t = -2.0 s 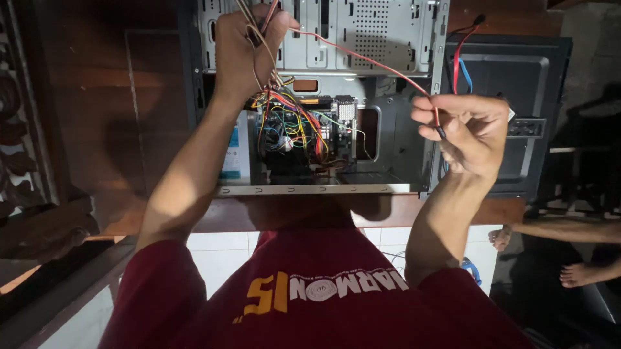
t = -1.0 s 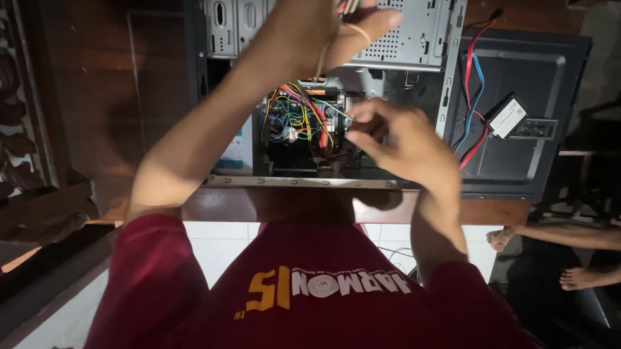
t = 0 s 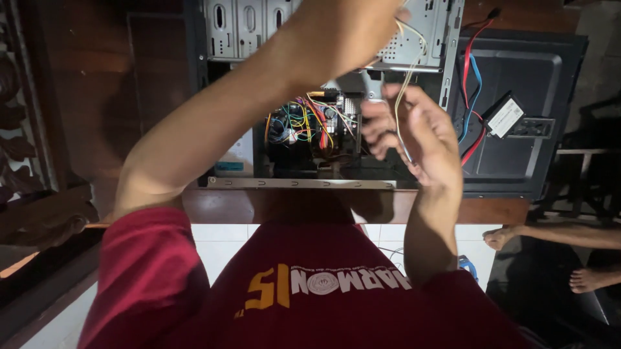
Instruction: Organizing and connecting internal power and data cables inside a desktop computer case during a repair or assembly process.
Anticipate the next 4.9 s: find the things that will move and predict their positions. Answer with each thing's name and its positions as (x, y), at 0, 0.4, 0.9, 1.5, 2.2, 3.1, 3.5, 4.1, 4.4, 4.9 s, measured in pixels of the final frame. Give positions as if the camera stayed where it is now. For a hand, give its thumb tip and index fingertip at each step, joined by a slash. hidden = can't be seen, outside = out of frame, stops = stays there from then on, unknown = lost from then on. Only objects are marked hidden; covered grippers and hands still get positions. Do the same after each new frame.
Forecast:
bundle of thin front-panel wires: (403, 44) (332, 32) (313, 32) (303, 37) (302, 43) (319, 47) (326, 52) (318, 55) (325, 55) (338, 70)
left hand: (372, 28)/(382, 36) (303, 14)/(293, 15) outside/(277, 1) (310, 16)/(303, 14) (312, 46)/(316, 36) (340, 52)/(331, 41) (346, 79)/(340, 46) (316, 21)/(317, 21) (319, 46)/(328, 14) (338, 69)/(336, 61)
right hand: (418, 105)/(384, 89) (437, 112)/(453, 105) (414, 109)/(413, 96) (293, 118)/(302, 106) (331, 150)/(331, 146) (386, 105)/(393, 98) (480, 90)/(486, 96) (542, 93)/(548, 100) (544, 95)/(551, 102) (385, 115)/(382, 104)

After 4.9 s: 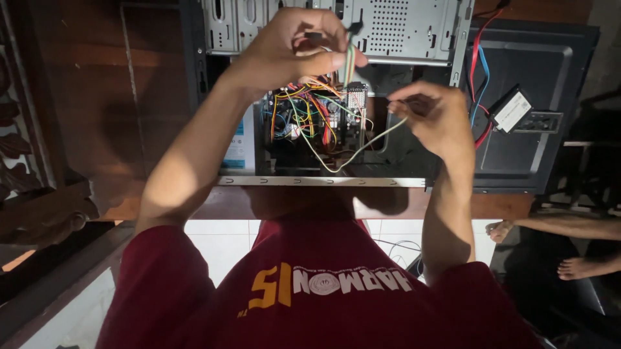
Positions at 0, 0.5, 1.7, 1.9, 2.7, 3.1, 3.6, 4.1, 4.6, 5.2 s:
bundle of thin front-panel wires: (344, 63) (339, 73) (342, 88) (347, 90) (352, 106) (361, 120) (372, 111) (377, 108) (371, 107) (361, 108)
left hand: (346, 63)/(344, 55) (345, 51)/(363, 48) (336, 77)/(357, 83) (329, 86)/(351, 90) (332, 132)/(339, 118) (350, 158)/(361, 127) (372, 107)/(370, 108) (378, 105)/(380, 109) (382, 108)/(381, 106) (369, 91)/(359, 100)
right hand: (392, 110)/(390, 99) (384, 103)/(385, 98) (380, 112)/(372, 114) (378, 103)/(377, 112) (381, 117)/(377, 113) (380, 124)/(375, 118) (384, 113)/(379, 109) (380, 112)/(395, 104) (380, 113)/(395, 106) (442, 140)/(451, 118)

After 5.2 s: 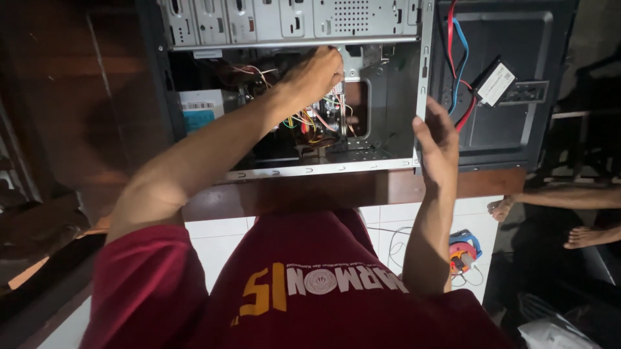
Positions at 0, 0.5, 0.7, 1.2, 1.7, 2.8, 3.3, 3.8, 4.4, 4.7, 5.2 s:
left hand: (341, 79)/(331, 89) (339, 82)/(336, 88) (340, 82)/(337, 90) (342, 82)/(339, 87) (345, 83)/(341, 78) (343, 81)/(342, 78) (344, 81)/(342, 75) (345, 82)/(343, 76) (349, 85)/(346, 78) (349, 94)/(343, 90) (355, 84)/(360, 73)
right hand: (415, 121)/(424, 98) (411, 148)/(411, 128) (410, 144)/(407, 125) (410, 148)/(406, 156) (404, 154)/(406, 141) (401, 155)/(414, 130) (401, 155)/(413, 130) (401, 155)/(412, 130) (402, 155)/(414, 128) (402, 156)/(408, 135) (461, 129)/(455, 124)

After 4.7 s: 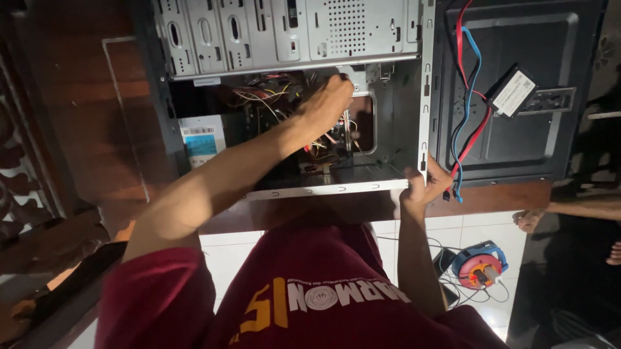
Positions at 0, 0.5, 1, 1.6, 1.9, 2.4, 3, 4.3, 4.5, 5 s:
bundle of thin front-panel wires: (340, 116) (338, 124) (286, 107) (296, 98) (299, 95) (292, 86) (258, 62) (299, 119) (305, 121) (327, 123)
left hand: (350, 110)/(345, 107) (346, 110)/(354, 96) (271, 128)/(297, 75) (285, 105)/(297, 86) (285, 101)/(301, 92) (289, 81)/(276, 90) (219, 21)/(190, 59) (323, 131)/(298, 104) (281, 117)/(298, 116) (310, 143)/(301, 145)
right hand: (406, 173)/(412, 152) (454, 158)/(450, 151) (296, 162)/(301, 146) (317, 97)/(348, 120) (338, 87)/(339, 100) (310, 74)/(308, 85) (462, 98)/(482, 87) (334, 132)/(343, 114) (382, 97)/(389, 84) (373, 120)/(368, 115)

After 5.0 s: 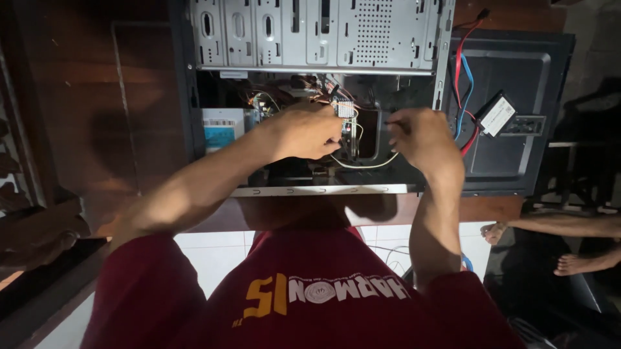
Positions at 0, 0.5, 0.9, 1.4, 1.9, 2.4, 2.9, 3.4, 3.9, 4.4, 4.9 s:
bundle of thin front-panel wires: (349, 126) (356, 139) (355, 122) (349, 107) (360, 98) (372, 151) (374, 144) (359, 100) (361, 103) (358, 105) (358, 108)
left hand: (333, 144)/(324, 145) (337, 136)/(355, 114) (342, 138)/(340, 131) (335, 152)/(333, 146) (345, 151)/(359, 144) (387, 168)/(388, 154) (388, 156)/(383, 156) (358, 114)/(356, 116) (345, 103)/(346, 109) (345, 101)/(345, 109) (353, 106)/(352, 104)
right hand: (392, 128)/(386, 123) (373, 127)/(370, 123) (376, 121)/(377, 123) (375, 146)/(370, 138) (417, 170)/(416, 161) (388, 160)/(392, 157) (389, 158)/(393, 152) (470, 151)/(465, 148) (413, 168)/(428, 165) stops

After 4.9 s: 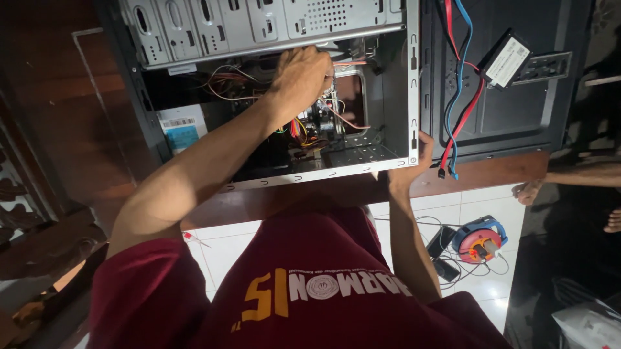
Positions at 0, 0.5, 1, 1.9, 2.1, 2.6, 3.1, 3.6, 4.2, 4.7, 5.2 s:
bundle of thin front-panel wires: (332, 82) (333, 83) (335, 82) (337, 64) (331, 64) (310, 70) (305, 72) (305, 79) (304, 90) (286, 86) (286, 84)
open desktop computer case: (276, 62) (276, 62) (278, 62) (280, 65) (282, 67) (281, 68) (283, 67) (282, 64) (261, 67) stops
left hand: (325, 81)/(324, 78) (326, 82)/(326, 78) (334, 84)/(330, 73) (340, 102)/(329, 94) (324, 90)/(328, 76) (276, 85)/(297, 71) (265, 83)/(282, 60) (267, 91)/(284, 64) (276, 113)/(292, 69) (261, 95)/(279, 75) (243, 95)/(287, 78)
right hand: (400, 138)/(413, 133) (406, 137)/(411, 134) (403, 136)/(410, 133) (403, 137)/(408, 131) (395, 133)/(401, 134) (417, 137)/(413, 148) (422, 137)/(412, 133) (423, 138)/(412, 128) (372, 100)/(370, 96) (334, 111)/(324, 102) (342, 73)/(356, 75)

